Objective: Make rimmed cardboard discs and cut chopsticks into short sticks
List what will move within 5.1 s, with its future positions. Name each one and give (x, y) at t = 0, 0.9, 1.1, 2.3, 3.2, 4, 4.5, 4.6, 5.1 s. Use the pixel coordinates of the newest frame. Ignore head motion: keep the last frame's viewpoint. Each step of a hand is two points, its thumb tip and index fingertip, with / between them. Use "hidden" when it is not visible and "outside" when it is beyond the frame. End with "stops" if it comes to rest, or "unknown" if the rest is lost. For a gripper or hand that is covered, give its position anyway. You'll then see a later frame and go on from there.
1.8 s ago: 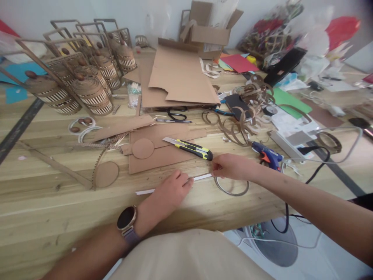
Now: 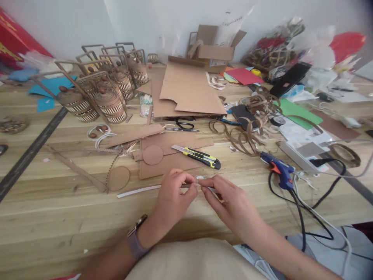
narrow corrugated cardboard strip: (161, 187) (153, 213) (154, 203) (192, 175) (202, 193) (201, 205) (209, 203) (208, 194) (196, 184)
thin roll of double-sided tape: (214, 191) (197, 182) stops
black scissors: (182, 124) (182, 124) (182, 124) (184, 126) (195, 190) (194, 194) (197, 186) (203, 177) (229, 191)
left hand: (191, 185)/(196, 188) (171, 166)/(169, 166) (172, 165)/(164, 164) (157, 154)/(155, 156) (175, 169)/(173, 172) (177, 171)/(174, 176) (175, 168)/(172, 174) (171, 165)/(168, 170) (156, 159)/(151, 160)
right hand: (205, 187)/(198, 188) (198, 187)/(196, 178) (220, 161)/(216, 162) (189, 132)/(188, 125) (186, 208)/(189, 181) (182, 204)/(190, 191) (187, 189)/(195, 186) (193, 185)/(200, 182) (217, 203)/(217, 193)

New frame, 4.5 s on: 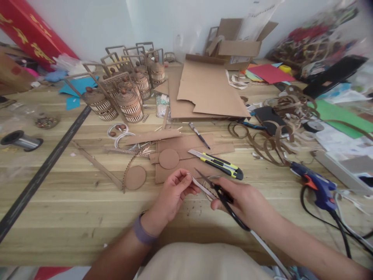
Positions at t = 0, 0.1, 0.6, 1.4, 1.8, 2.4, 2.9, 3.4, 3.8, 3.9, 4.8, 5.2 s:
narrow corrugated cardboard strip: (236, 219) (232, 208) (217, 194) (190, 191) (215, 188) (212, 202) (214, 205) (217, 211) (221, 218) (221, 218) (223, 219) (226, 225)
black scissors: (222, 198) (230, 190) (271, 213) (309, 211) (261, 225) (234, 220) (233, 221) (234, 224) (235, 229) (235, 229) (230, 225) (234, 229)
left hand: (196, 175)/(190, 180) (192, 172)/(186, 176) (175, 163)/(169, 163) (199, 177)/(201, 184) (200, 173)/(194, 174) (205, 184)/(200, 185) (205, 186)/(200, 190) (200, 182)/(194, 188) (201, 186)/(196, 193) (200, 185)/(196, 193) (204, 190)/(201, 197) (196, 185)/(192, 193)
right hand: (207, 198)/(215, 195) (215, 195)/(221, 191) (243, 219)/(241, 206) (246, 186)/(236, 178) (219, 210)/(220, 189) (209, 226)/(216, 201) (208, 222)/(221, 212) (210, 225)/(221, 216) (208, 226)/(224, 219) (209, 226)/(225, 220) (204, 227)/(219, 217) (208, 225)/(223, 220)

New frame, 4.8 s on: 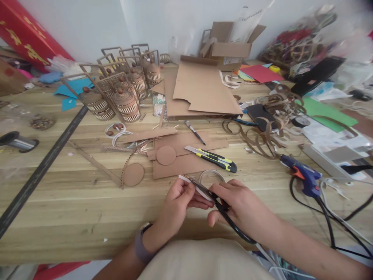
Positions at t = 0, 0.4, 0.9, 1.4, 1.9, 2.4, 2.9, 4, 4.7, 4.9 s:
narrow corrugated cardboard strip: (217, 206) (219, 210) (223, 215) (224, 217) (226, 220) (226, 218) (225, 218) (229, 222) (139, 166) (197, 158)
black scissors: (221, 206) (224, 209) (220, 205) (221, 208) (223, 210) (223, 210) (221, 208) (221, 205) (254, 170) (245, 185)
left hand: (199, 180)/(197, 189) (192, 176)/(188, 185) (201, 183)/(196, 190) (197, 182)/(192, 188) (197, 182)/(190, 190) (196, 179)/(191, 189) (198, 183)/(195, 191) (198, 182)/(193, 192) (151, 110)/(152, 115) (198, 158)/(199, 152)
right hand: (200, 215)/(215, 206) (204, 213)/(218, 209) (201, 217)/(212, 202) (202, 220)/(214, 200) (204, 222)/(218, 204) (203, 223)/(218, 210) (200, 220)/(215, 204) (202, 208)/(215, 207) (233, 174)/(232, 160) (224, 191)/(224, 174)

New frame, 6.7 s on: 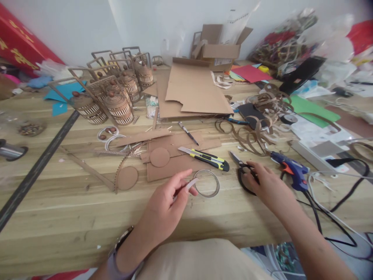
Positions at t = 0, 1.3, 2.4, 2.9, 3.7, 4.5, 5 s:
narrow corrugated cardboard strip: (182, 193) (214, 182) (231, 189) (225, 191) (226, 203) (197, 188) (197, 189)
left hand: (188, 188)/(193, 173) (170, 191)/(180, 190) (184, 187)/(184, 192) (172, 179)/(174, 187) (188, 185)/(187, 189) (186, 190)/(189, 194) (187, 191)/(190, 196)
right hand: (246, 172)/(247, 163) (256, 171)/(254, 174) (193, 187)/(190, 187) (200, 182)/(198, 184) (194, 187)/(195, 188) (193, 186)/(192, 190) (194, 187)/(191, 191)

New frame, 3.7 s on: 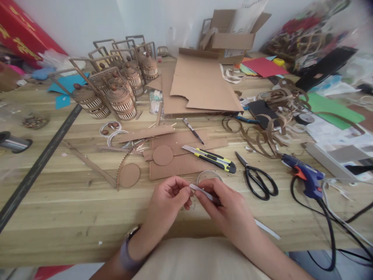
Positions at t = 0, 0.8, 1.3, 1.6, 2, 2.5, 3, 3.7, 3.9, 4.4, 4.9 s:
narrow corrugated cardboard strip: (233, 210) (202, 191) (202, 192) (206, 195) (210, 198) (218, 202) (217, 201) (197, 173) (193, 171) (182, 170) (180, 169)
white tape backing strip: hidden hidden hidden hidden hidden hidden hidden (230, 169) (257, 162) (275, 163) (271, 165)
left hand: (192, 188)/(191, 191) (190, 193)/(193, 197) (191, 194)/(193, 199) (190, 195)/(196, 199) (192, 196)/(195, 200) (193, 197)/(195, 202) (191, 197)/(194, 201) (164, 178)/(158, 181) (155, 176)/(151, 180) (141, 177)/(141, 177) (139, 177)/(141, 175)
right hand: (198, 190)/(199, 191) (198, 189)/(196, 194) (199, 191)/(195, 194) (201, 192)/(196, 195) (201, 193)/(195, 196) (204, 193)/(198, 200) (203, 192)/(201, 199) (251, 173)/(246, 175) (267, 174)/(264, 178) (267, 162)/(275, 146) (212, 195)/(213, 192)

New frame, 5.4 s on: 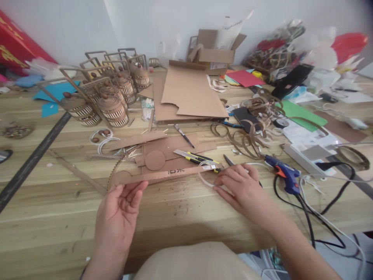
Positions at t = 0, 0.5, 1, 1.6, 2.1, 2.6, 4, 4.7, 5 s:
narrow corrugated cardboard strip: (169, 174) (175, 177) (194, 180) (201, 197) (208, 194) (199, 195) stops
thin roll of double-sided tape: (210, 173) (213, 150) stops
round cardboard disc: (154, 160) (154, 160) (154, 160) (155, 160) (160, 179) (157, 189) (165, 194) stops
left hand: (125, 187)/(127, 179) (142, 183)/(142, 181) (150, 189)/(155, 190) (156, 164)/(149, 152) (154, 176)/(159, 181) (161, 191)/(160, 191) (168, 197)/(172, 199) stops
right hand: (216, 181)/(217, 184) (204, 176)/(199, 168) (200, 179)/(198, 181) (195, 193)/(194, 197) (193, 191)/(193, 196) stops

